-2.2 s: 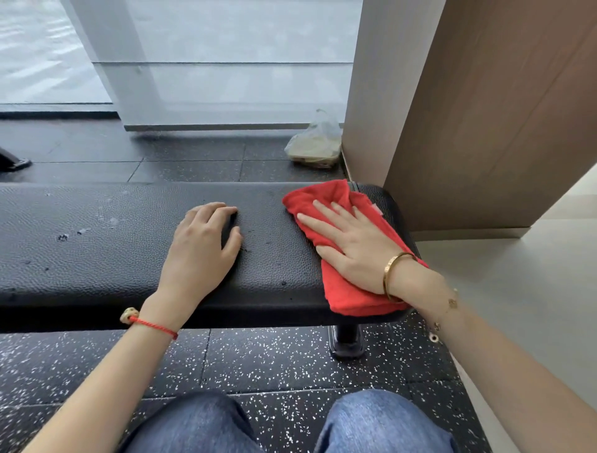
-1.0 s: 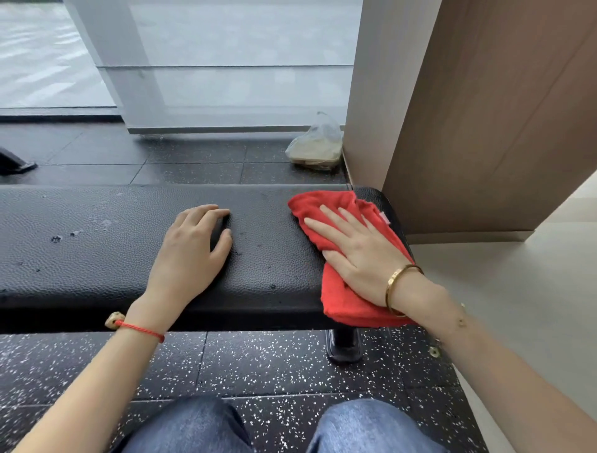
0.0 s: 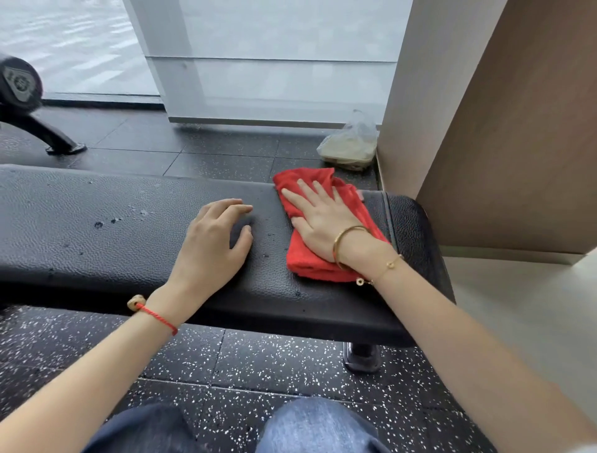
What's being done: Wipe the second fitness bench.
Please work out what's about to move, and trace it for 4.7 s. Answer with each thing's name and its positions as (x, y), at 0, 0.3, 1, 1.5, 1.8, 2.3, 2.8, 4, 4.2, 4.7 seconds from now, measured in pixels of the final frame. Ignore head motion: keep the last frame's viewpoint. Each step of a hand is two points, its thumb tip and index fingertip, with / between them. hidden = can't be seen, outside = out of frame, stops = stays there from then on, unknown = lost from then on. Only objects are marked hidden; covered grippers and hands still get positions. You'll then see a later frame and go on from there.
red cleaning cloth: (326, 225) (326, 264) (316, 230) (287, 256) (271, 217) (299, 226) (306, 257) (402, 269) (397, 227) (371, 238)
left hand: (245, 229)/(248, 211) (195, 230)/(198, 212) (187, 234)/(188, 214) (186, 234)/(188, 214) (186, 234)/(189, 215) (186, 234)/(189, 214) (186, 234)/(188, 214) (287, 247)/(289, 230) (287, 248)/(291, 229) (283, 250)/(290, 228)
right hand: (293, 215)/(284, 185) (293, 250)/(280, 213) (284, 215)/(278, 186) (255, 244)/(240, 210) (235, 205)/(231, 177) (264, 211)/(258, 182) (275, 242)/(261, 207) (371, 246)/(363, 211) (372, 208)/(366, 181) (337, 223)/(325, 191)

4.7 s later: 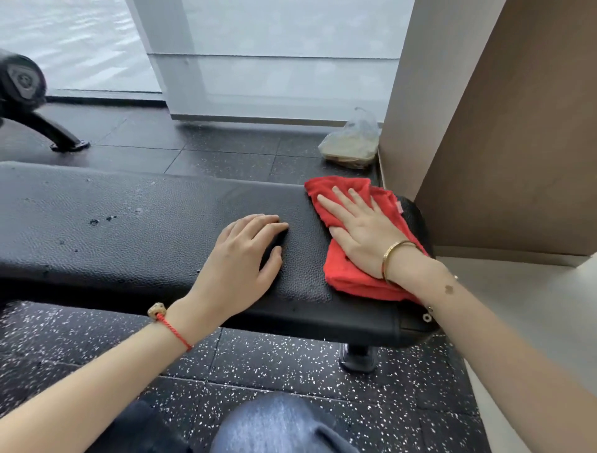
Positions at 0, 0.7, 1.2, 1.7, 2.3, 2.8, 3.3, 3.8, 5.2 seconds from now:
red cleaning cloth: (365, 238) (250, 216) (191, 216) (162, 248) (162, 241) (155, 251) (177, 233) (231, 220) (280, 224)
left hand: (275, 250)/(282, 227) (116, 248)/(126, 227) (46, 219)/(61, 203) (50, 224)/(62, 205) (45, 223)/(64, 205) (47, 225)/(63, 205) (71, 227)/(85, 208) (124, 235)/(138, 217) (123, 238)/(140, 217)
right hand: (330, 223)/(319, 191) (214, 209)/(204, 179) (156, 203)/(154, 176) (135, 232)/(128, 198) (135, 228)/(125, 195) (125, 240)/(115, 203) (142, 222)/(136, 189) (199, 206)/(199, 177) (249, 206)/(252, 177)

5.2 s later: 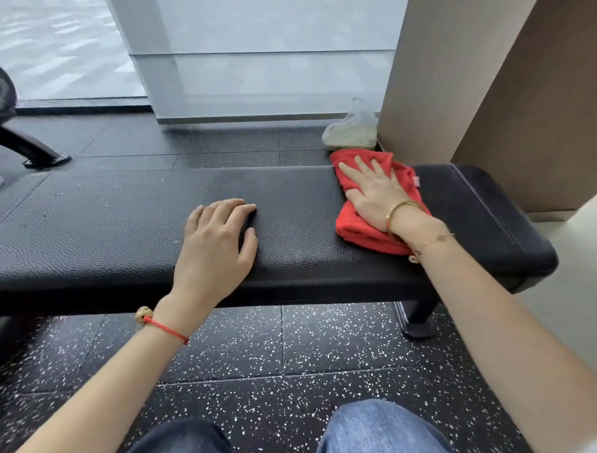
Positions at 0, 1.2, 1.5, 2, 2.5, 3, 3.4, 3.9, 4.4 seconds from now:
red cleaning cloth: (379, 202) (457, 234) (450, 208) (470, 203) (357, 219) (276, 193) (247, 212) (209, 240) (185, 239)
left hand: (250, 229)/(251, 209) (252, 231)/(252, 210) (252, 232)/(252, 210) (251, 232)/(253, 210) (253, 231)/(255, 210) (196, 224)/(194, 203) (106, 229)/(109, 209) (105, 233)/(109, 213) (104, 234)/(108, 213)
right hand: (348, 188)/(341, 161) (427, 215)/(421, 184) (421, 191)/(416, 166) (442, 187)/(435, 163) (323, 214)/(305, 183) (244, 189)/(228, 165) (210, 204)/(192, 177) (176, 234)/(153, 199) (144, 235)/(123, 200)

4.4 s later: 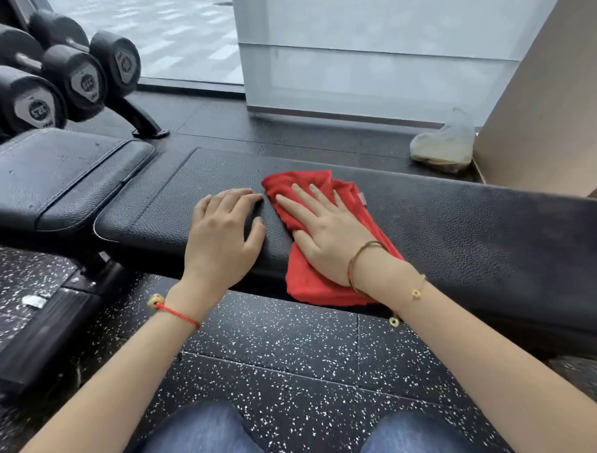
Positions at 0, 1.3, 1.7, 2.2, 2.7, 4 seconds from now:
red cleaning cloth: (329, 238) (335, 228) (318, 201) (327, 200) (316, 209) (256, 205)
left hand: (257, 219)/(257, 198) (255, 220)/(255, 200) (255, 219)/(256, 199) (255, 220)/(256, 199) (252, 215)/(254, 194) (162, 208)/(165, 190)
right hand: (293, 227)/(278, 189) (305, 216)/(291, 182) (287, 190)/(276, 162) (296, 189)/(286, 160) (286, 197)/(272, 167) (226, 198)/(207, 169)

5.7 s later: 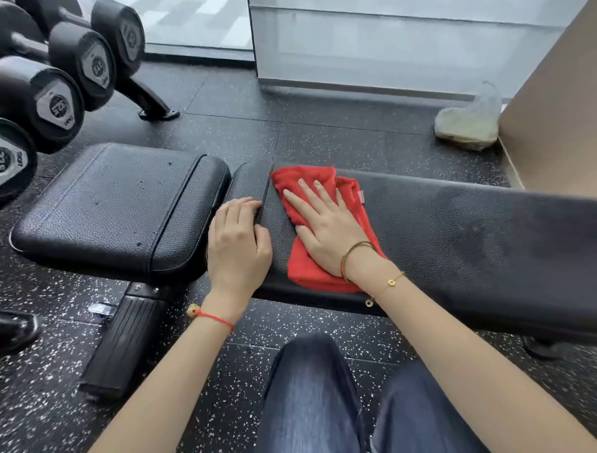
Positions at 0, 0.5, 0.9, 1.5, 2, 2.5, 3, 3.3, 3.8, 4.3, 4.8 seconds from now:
red cleaning cloth: (326, 229) (350, 197) (324, 213) (278, 243) (257, 225) (267, 191) (253, 200) (257, 229) (276, 205) (223, 192) (197, 197)
left hand: (255, 228)/(257, 207) (258, 225)/(259, 206) (253, 226)/(256, 209) (178, 222)/(178, 198) (177, 223)/(176, 201) (178, 223)/(177, 202) (179, 224)/(177, 201) (180, 222)/(177, 203) (181, 225)/(180, 204) (128, 217)/(121, 193) (60, 229)/(55, 208)
right hand: (299, 223)/(288, 187) (320, 188)/(313, 156) (291, 215)/(280, 170) (247, 249)/(220, 216) (223, 229)/(201, 198) (235, 183)/(223, 157) (220, 197)/(203, 170) (224, 230)/(201, 201) (243, 201)/(229, 170) (187, 189)/(172, 160) (162, 198)/(138, 170)

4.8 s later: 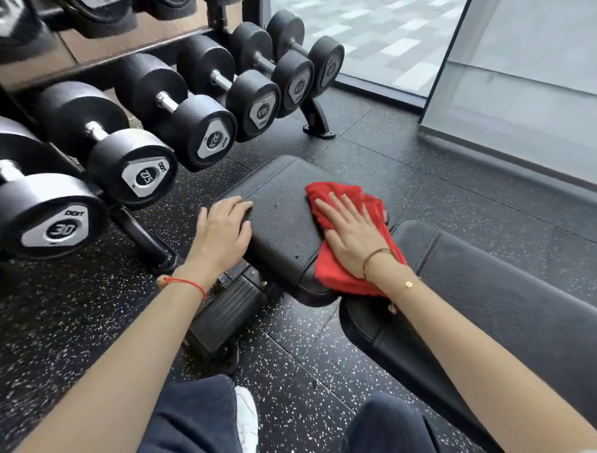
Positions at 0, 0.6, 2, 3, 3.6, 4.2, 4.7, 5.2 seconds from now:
red cleaning cloth: (355, 239) (317, 242) (306, 242) (306, 207) (350, 221) (356, 225) (324, 224) (385, 240)
left hand: (247, 221)/(249, 202) (247, 219)/(248, 200) (243, 220)/(233, 195) (231, 224)/(227, 197) (275, 226)/(268, 199) (276, 226)/(269, 201) (277, 226)/(270, 200) (321, 237)/(319, 208)
right hand: (328, 228)/(319, 197) (292, 236)/(280, 203) (280, 240)/(267, 206) (280, 200)/(275, 173) (326, 210)/(324, 182) (334, 217)/(329, 187) (299, 221)/(288, 191) (362, 231)/(362, 199)

